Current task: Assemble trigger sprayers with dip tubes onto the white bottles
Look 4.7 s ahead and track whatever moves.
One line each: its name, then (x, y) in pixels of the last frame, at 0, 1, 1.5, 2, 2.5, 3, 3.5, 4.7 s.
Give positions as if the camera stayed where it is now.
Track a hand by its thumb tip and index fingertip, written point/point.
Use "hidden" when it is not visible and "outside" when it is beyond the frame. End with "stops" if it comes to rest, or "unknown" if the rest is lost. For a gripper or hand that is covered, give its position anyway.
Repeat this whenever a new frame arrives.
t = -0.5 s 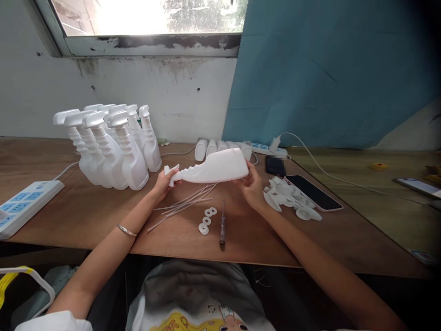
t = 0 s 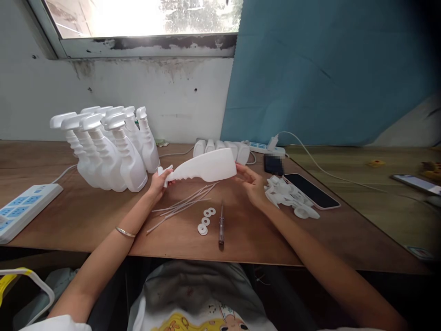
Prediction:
white bottle with trigger sprayer: (207, 167) (210, 173) (208, 178) (207, 171) (211, 179) (211, 173) (206, 172) (208, 169)
right hand: (236, 177)/(234, 167) (230, 182)/(238, 160) (240, 172)/(238, 181) (232, 177)/(238, 178) (242, 173)/(237, 171) (229, 179)/(233, 170) (228, 181)/(231, 178) (233, 180)/(235, 168)

